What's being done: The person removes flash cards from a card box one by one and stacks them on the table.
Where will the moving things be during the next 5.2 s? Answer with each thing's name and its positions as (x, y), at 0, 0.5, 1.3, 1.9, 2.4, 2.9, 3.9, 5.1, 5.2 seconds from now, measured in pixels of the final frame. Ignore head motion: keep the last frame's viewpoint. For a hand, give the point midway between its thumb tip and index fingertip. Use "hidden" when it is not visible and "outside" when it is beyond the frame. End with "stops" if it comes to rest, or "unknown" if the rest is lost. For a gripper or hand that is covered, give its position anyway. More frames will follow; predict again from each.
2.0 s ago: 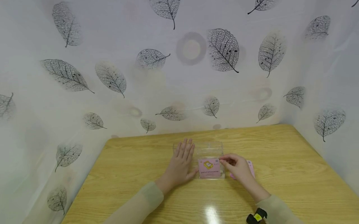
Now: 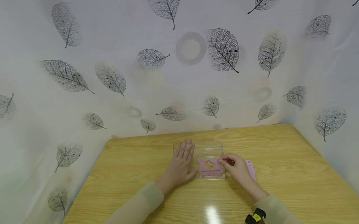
pink flash card with yellow picture: (210, 167) (211, 166) (214, 162) (218, 158) (223, 157) (227, 157) (234, 157) (241, 162) (241, 163)
right hand: (219, 161) (220, 159) (224, 156) (228, 153) (233, 152) (237, 151) (244, 150) (252, 157) (252, 157)

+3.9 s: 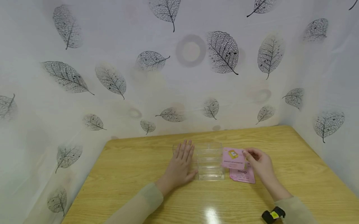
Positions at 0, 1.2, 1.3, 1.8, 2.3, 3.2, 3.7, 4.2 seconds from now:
pink flash card with yellow picture: (234, 158) (240, 164) (241, 164) (241, 167) stops
right hand: (244, 152) (251, 158) stops

